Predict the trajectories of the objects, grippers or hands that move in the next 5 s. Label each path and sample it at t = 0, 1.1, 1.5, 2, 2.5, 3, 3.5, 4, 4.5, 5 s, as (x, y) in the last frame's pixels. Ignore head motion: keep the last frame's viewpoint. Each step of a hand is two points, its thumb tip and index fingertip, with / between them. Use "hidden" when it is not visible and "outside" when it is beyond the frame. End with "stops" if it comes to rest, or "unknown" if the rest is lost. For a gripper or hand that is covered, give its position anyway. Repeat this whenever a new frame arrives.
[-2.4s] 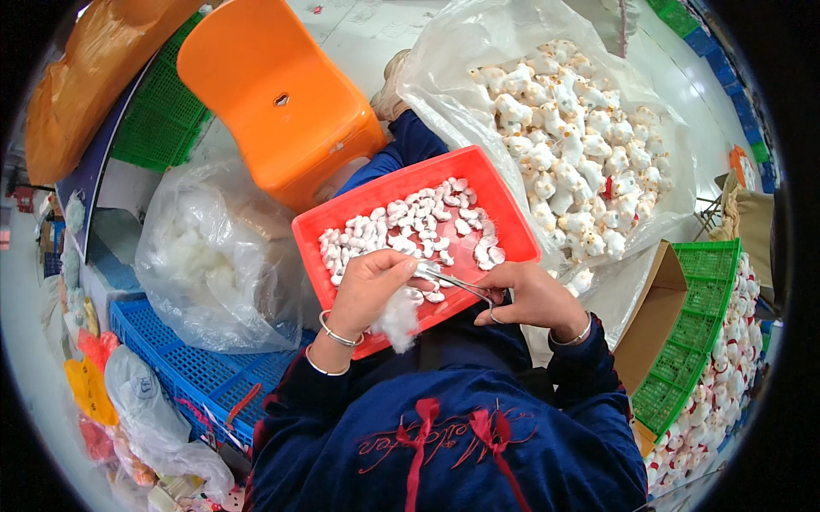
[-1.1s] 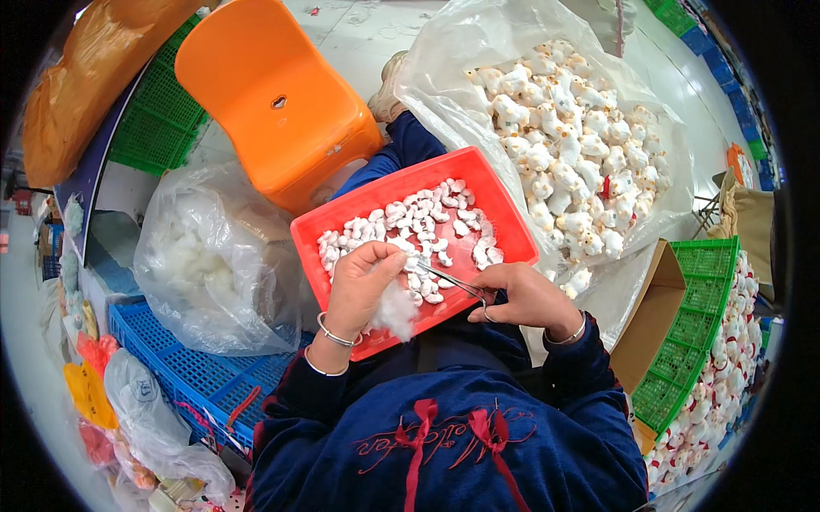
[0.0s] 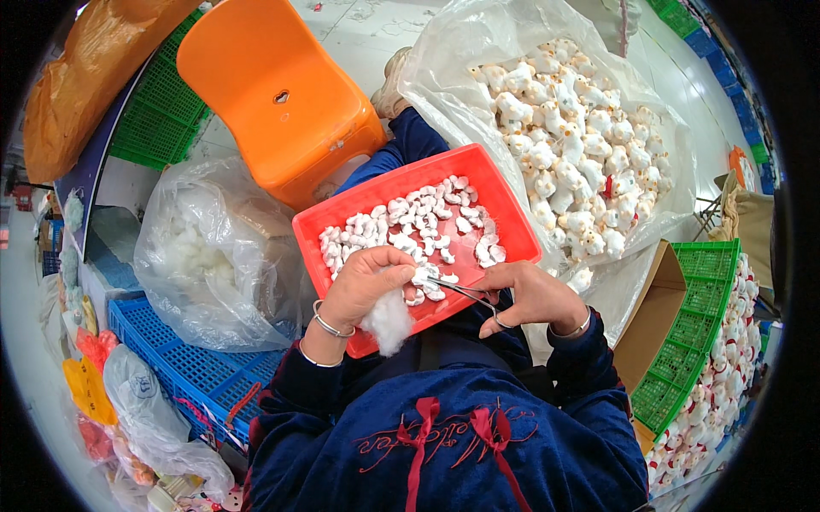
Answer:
metal forceps: (466, 292) (468, 294) (470, 292) (484, 293) (478, 302) (484, 298) (495, 291) (496, 288) (491, 287) (482, 292)
small white fabric piece: (420, 275) (418, 284) (417, 286) (430, 281) (430, 286) (440, 288) (452, 280) (442, 280) (436, 260) (437, 267)
wad of white stuffing: (388, 320) (393, 338) (379, 328) (386, 328) (386, 330) (401, 332) (407, 325) (395, 328) (408, 316) (411, 318)
left hand: (408, 271)/(415, 269) (435, 299)/(450, 281) (419, 287)/(417, 284) (430, 302)/(442, 263) (418, 293)/(419, 292) (437, 296)/(441, 291) (441, 282)/(441, 275) (441, 270)/(428, 299) (433, 260)/(432, 267) (432, 258)/(437, 266)
right hand: (482, 338)/(483, 301) (480, 329)/(488, 299) (490, 326)/(505, 301) (504, 331)/(513, 308) (500, 336)/(512, 315) (512, 325)/(523, 308) (524, 319)/(533, 302) (528, 313)/(537, 294) (513, 327)/(523, 302) (498, 330)/(519, 311)

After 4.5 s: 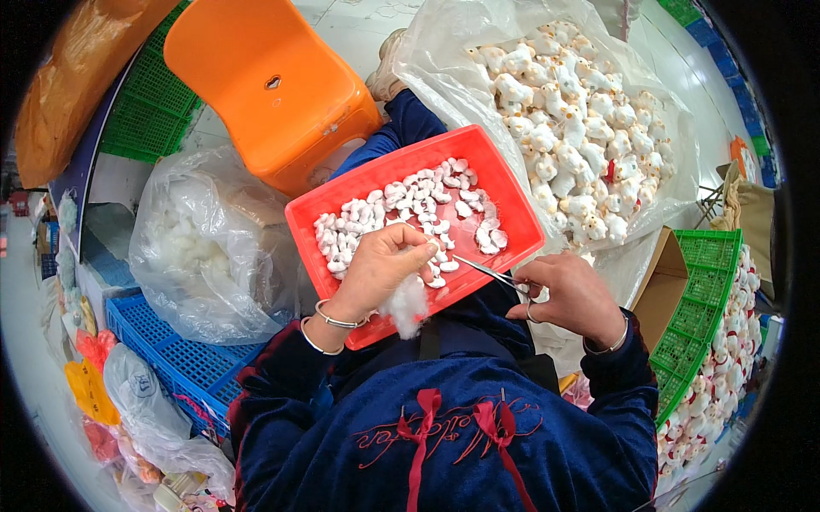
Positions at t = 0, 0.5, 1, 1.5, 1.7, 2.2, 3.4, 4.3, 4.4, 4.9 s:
metal forceps: (492, 274) (483, 279) (478, 281) (477, 279) (476, 277) (481, 283) (477, 279) (480, 297) (480, 292) (480, 286)
small white fabric piece: (434, 247) (436, 253) (436, 254) (440, 253) (439, 250) (442, 262) (432, 269) (435, 292) (434, 285) (432, 275)
wad of white stuffing: (406, 306) (410, 308) (411, 310) (409, 310) (407, 309) (398, 314) (386, 313) (379, 320) stops
left hand: (432, 247)/(431, 254) (430, 245)/(436, 253) (430, 249)/(438, 254) (427, 250)/(433, 254) (428, 248)/(432, 251) (429, 260)/(434, 262) (424, 268)/(424, 269) (426, 290)/(428, 291) (425, 287)/(426, 287) (422, 277)/(420, 278)
right hand: (515, 316)/(525, 289) (500, 319)/(521, 299) (486, 325)/(507, 304) (481, 326)/(503, 300) (481, 325)/(506, 300) (488, 330)/(503, 303) (491, 324)/(502, 289) (497, 337)/(490, 305) (495, 336)/(488, 302) (491, 329)/(492, 299)

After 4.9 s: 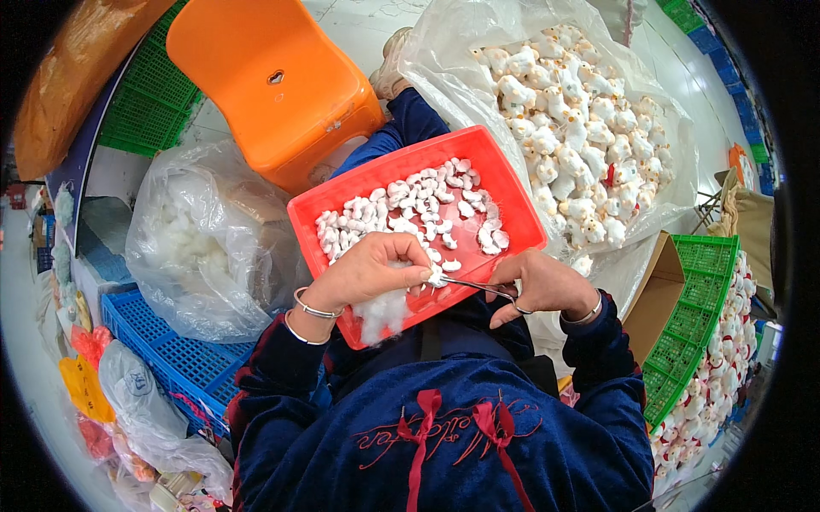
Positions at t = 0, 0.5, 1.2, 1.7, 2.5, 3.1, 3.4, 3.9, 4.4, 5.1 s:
metal forceps: (483, 287) (486, 283) (498, 279) (497, 280) (502, 276) (496, 278) (493, 275) (516, 241) (548, 221) (549, 214)
small white fabric piece: (436, 275) (440, 270) (451, 264) (453, 270) (455, 268) (448, 251) (453, 238) (491, 207) hidden hidden
small white fabric piece: hidden hidden hidden hidden hidden hidden hidden hidden (478, 178) (487, 199)
wad of white stuffing: (382, 314) (400, 317) (407, 309) (414, 315) (404, 313) (419, 309) (412, 310) (377, 305) (440, 235) (445, 244)
left hand: (427, 277)/(424, 278) (440, 276)/(437, 273) (436, 262)/(439, 259) (456, 276)/(457, 273) (451, 272)/(451, 275) (442, 263)/(437, 258) (443, 266)/(438, 266) (423, 265)/(417, 268) (478, 190)/(468, 184) (484, 205)/(486, 206)
right hand: (494, 330)/(495, 300) (498, 320)/(508, 297) (517, 312)/(532, 291) (517, 311)/(532, 293) (528, 302)/(538, 285) (501, 326)/(524, 310) (495, 327)/(513, 305) (519, 293)/(535, 271) (530, 247)/(547, 252) (528, 246)/(529, 242)

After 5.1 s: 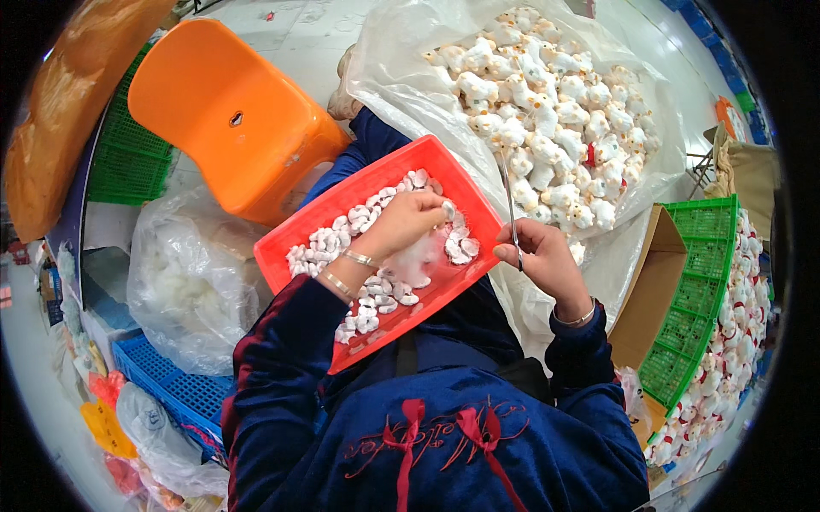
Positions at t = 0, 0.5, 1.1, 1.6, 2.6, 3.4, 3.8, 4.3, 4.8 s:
metal forceps: (511, 215) (447, 213) (441, 218) (435, 236) (434, 235) (401, 295) (403, 301) (395, 294) (455, 234)
small white fabric piece: (448, 209) (415, 264) (407, 264) (407, 267) (401, 272) (317, 226) (326, 234) (307, 227) (347, 242)
wad of white stuffing: (413, 261) (381, 312) (380, 322) (375, 327) (388, 327) (347, 286) (356, 301) (340, 286) (346, 299)
left hand: (446, 215)/(450, 215) (409, 271)/(427, 254) (399, 265)/(403, 267) (392, 268)/(401, 271) (400, 276)/(401, 270) (302, 223)/(313, 227) (306, 229)/(318, 235) (289, 227)/(301, 233) (337, 242)/(344, 236)
right hand: (492, 253)/(495, 247) (424, 266)/(423, 252) (411, 265)/(415, 255) (411, 274)/(406, 257) (408, 275)/(409, 263) (438, 316)/(411, 270) (412, 318)/(406, 289) (428, 323)/(412, 281) (479, 275)/(473, 247)

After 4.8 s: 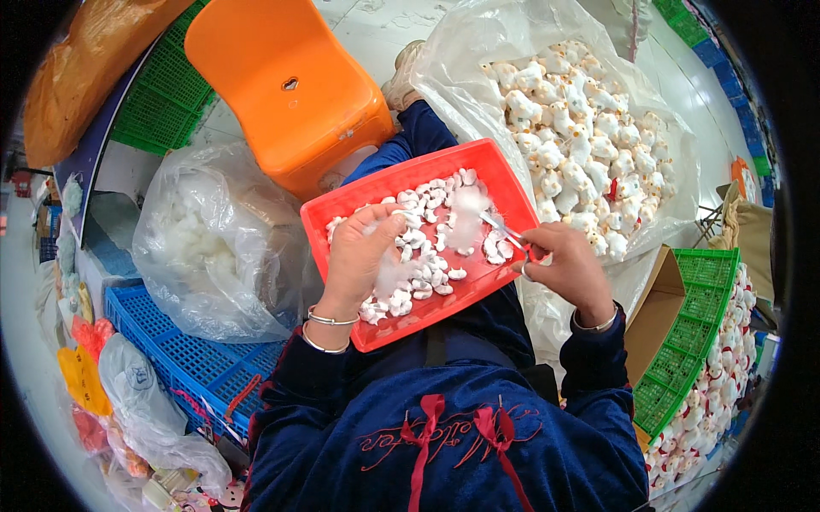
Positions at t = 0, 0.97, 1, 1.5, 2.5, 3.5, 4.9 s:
metal forceps: (505, 232) (478, 274) (478, 274) (483, 271) (475, 262) (480, 269) (477, 262)
small white fabric piece: (406, 219) (432, 252) (432, 253) (433, 254) (432, 247) (435, 254) (433, 245)
wad of white stuffing: (393, 275) (406, 294) (406, 294) (408, 299) (414, 290) (412, 296) (409, 295)
small tuft of white stuffing: (469, 212) (451, 243) (451, 244) (453, 247) (445, 241) (461, 244) (456, 243)
left hand: (397, 217)/(403, 213) (431, 252)/(433, 249) (432, 255)/(436, 251) (429, 255)/(445, 245) (433, 245)/(430, 242) (432, 254)/(432, 251) (425, 245)/(428, 243)
right hand: (521, 273)/(519, 246) (496, 310)/(503, 288) (496, 309)/(502, 286) (501, 306)/(496, 277) (500, 296)/(495, 262) (503, 299)/(496, 262) (510, 286)/(499, 260)

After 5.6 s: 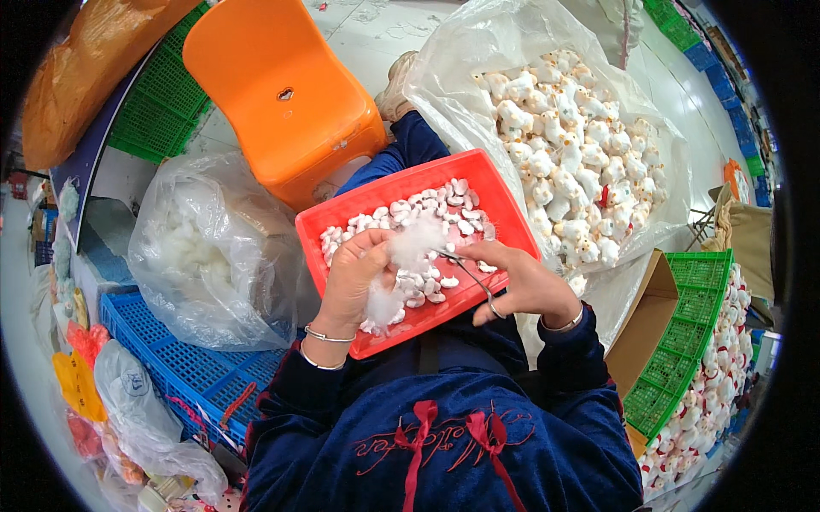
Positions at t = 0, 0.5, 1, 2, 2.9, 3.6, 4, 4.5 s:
metal forceps: (466, 270) (440, 301) (482, 266) (477, 269) (459, 260) (455, 260) (461, 257) (461, 265)
wad of white stuffing: (383, 302) (405, 293) (387, 298) (392, 298) (399, 300) (392, 302) stops
right hand: (473, 321)/(463, 262) (449, 336)/(455, 312) (498, 323)/(483, 249) (481, 329)/(455, 257) (495, 290)/(489, 238) (502, 290)/(490, 255) (501, 282)/(492, 248) (492, 292)/(485, 243)

